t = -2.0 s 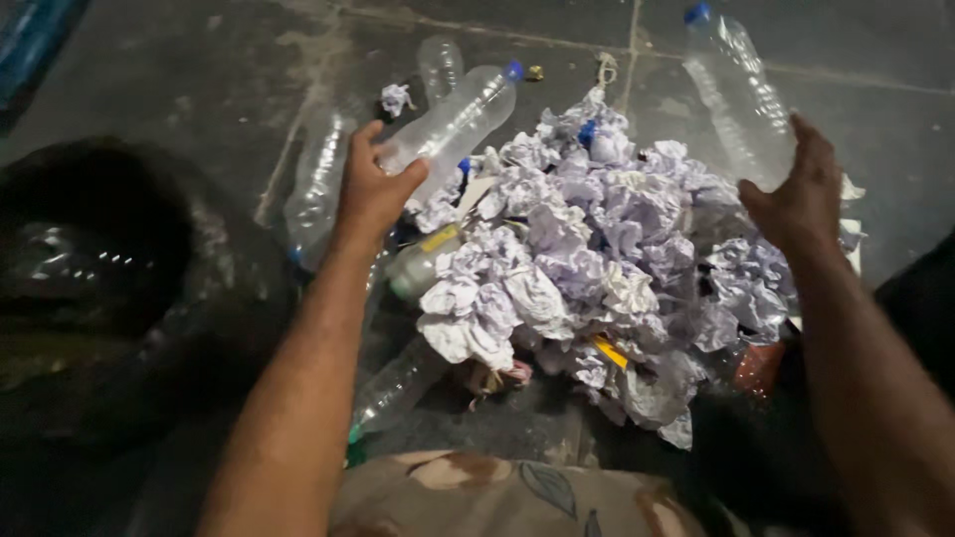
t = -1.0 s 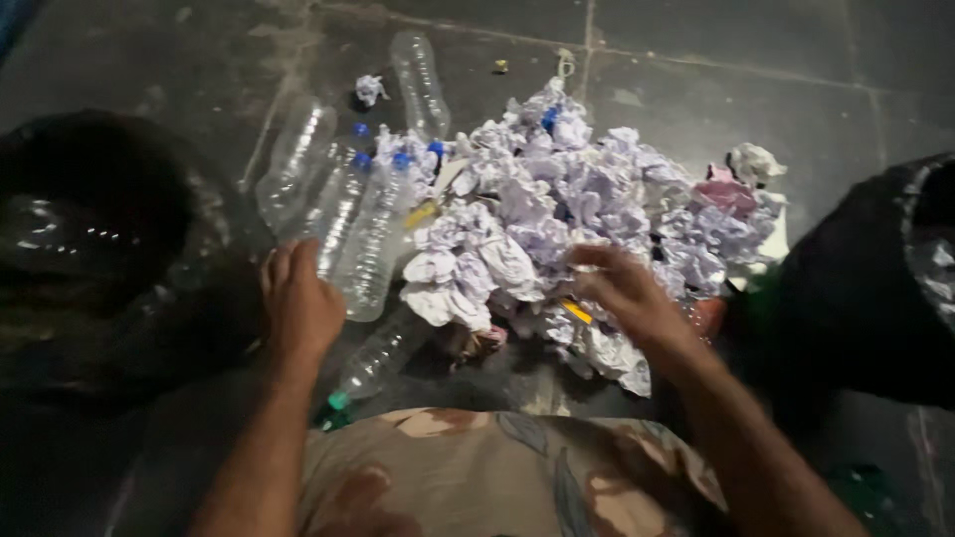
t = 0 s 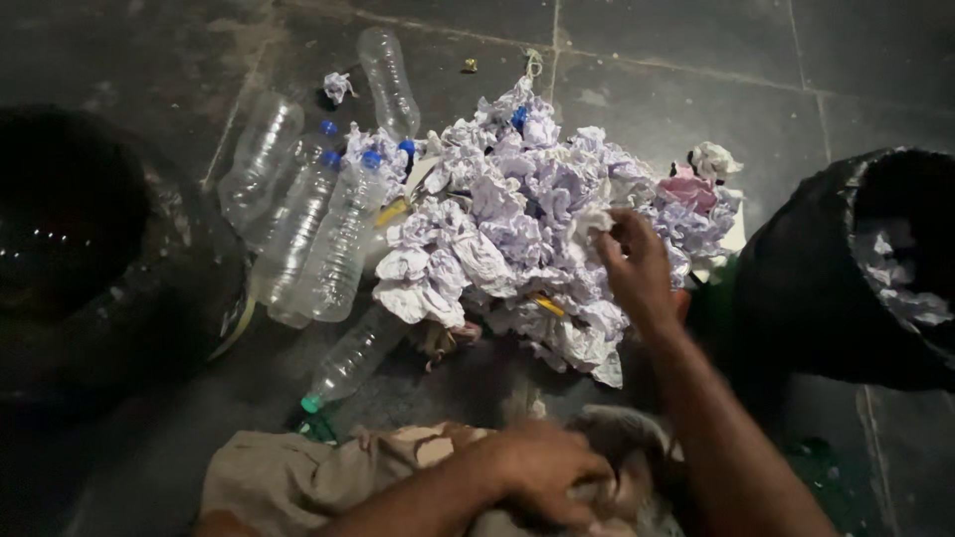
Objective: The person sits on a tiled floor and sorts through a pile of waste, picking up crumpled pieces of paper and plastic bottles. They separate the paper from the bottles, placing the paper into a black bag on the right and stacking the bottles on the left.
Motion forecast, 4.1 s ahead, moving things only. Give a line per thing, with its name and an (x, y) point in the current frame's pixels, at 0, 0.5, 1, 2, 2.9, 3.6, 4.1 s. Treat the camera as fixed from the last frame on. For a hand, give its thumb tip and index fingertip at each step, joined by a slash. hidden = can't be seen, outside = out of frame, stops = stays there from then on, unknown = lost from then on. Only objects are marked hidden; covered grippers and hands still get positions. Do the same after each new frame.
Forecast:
small crumpled white paper: (592, 227) (577, 205) (575, 276) (561, 292) (549, 289) (559, 297) (556, 295)
left hand: (584, 528)/(604, 487) outside outside/(398, 531) (553, 311)/(559, 291) (531, 311)/(543, 289) (549, 333)/(560, 299) (539, 300)/(540, 290)
right hand: (598, 239)/(603, 219) (591, 211)/(586, 193) (586, 282)/(586, 265) (569, 317)/(575, 278) (609, 312)/(615, 306) (576, 297)/(569, 285) (573, 285)/(567, 278)

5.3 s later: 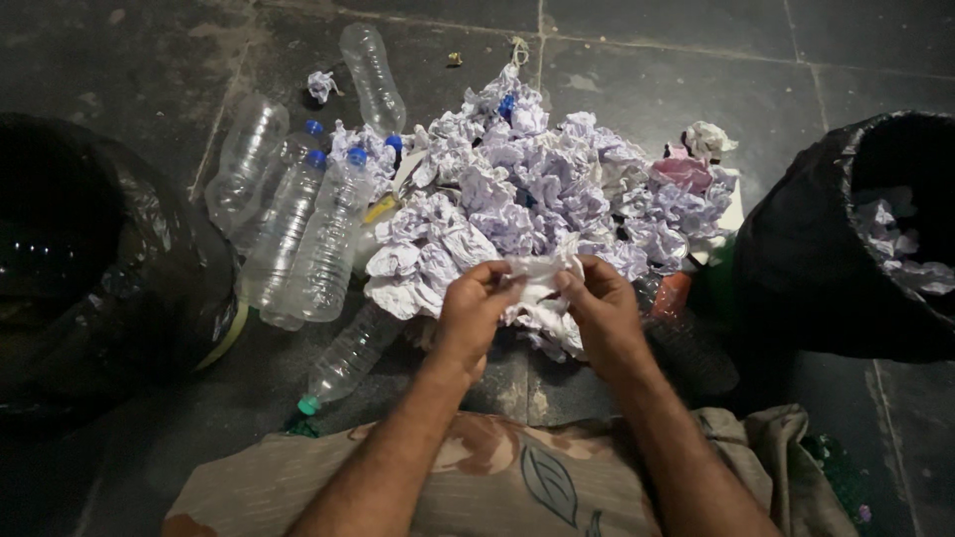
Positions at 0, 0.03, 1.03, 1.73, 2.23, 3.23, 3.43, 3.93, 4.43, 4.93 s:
small crumpled white paper: (539, 279) (537, 278) (535, 288) (589, 273) (924, 275) stops
crumpled lavender-white paper sheet: hidden hidden hidden hidden hidden (581, 271) (595, 260) (544, 275) (528, 278) (540, 290)
left hand: (520, 283)/(517, 268) (517, 281)/(514, 269) (507, 289)/(526, 279) (565, 305)/(576, 289) (536, 284)/(573, 285) (456, 246)/(489, 248) (467, 250)/(494, 251) (534, 282)/(534, 253) (520, 288)/(517, 259) (541, 286)/(541, 289)
right hand: (562, 278)/(558, 266) (566, 275)/(560, 264) (548, 288)/(543, 276) (588, 278)/(589, 249) (620, 278)/(613, 282) (570, 282)/(581, 252) (586, 263)/(596, 246) (560, 310)/(552, 286) (561, 281)/(562, 254) (566, 275)/(562, 274)

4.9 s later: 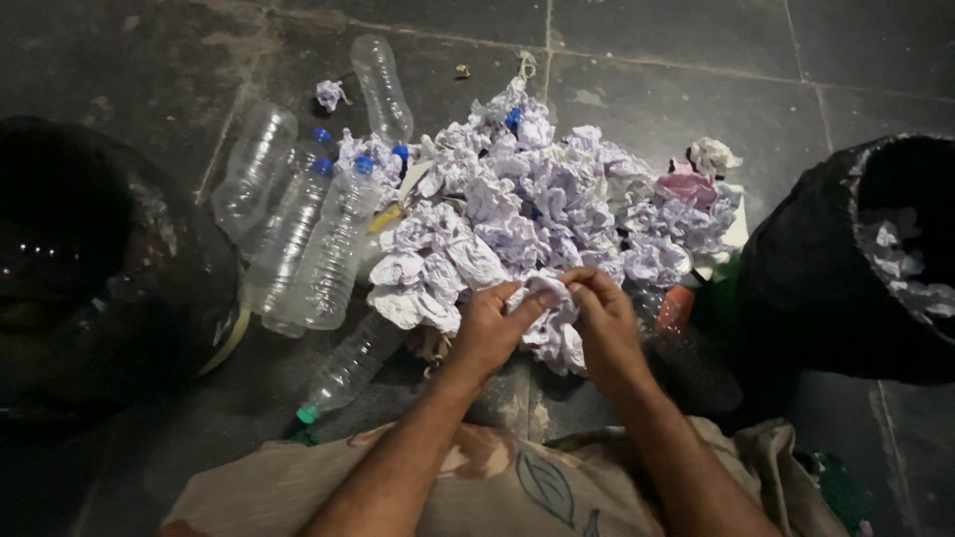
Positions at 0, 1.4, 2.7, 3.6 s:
crumpled lavender-white paper sheet: (545, 300) (536, 301) (540, 312) (525, 298)
left hand: (546, 297)/(545, 300) (517, 285)/(519, 282) (501, 266)/(501, 310) (497, 287)/(523, 275)
right hand: (571, 286)/(567, 285) (562, 289)/(551, 278) (589, 272)/(570, 290) (573, 307)/(553, 302)

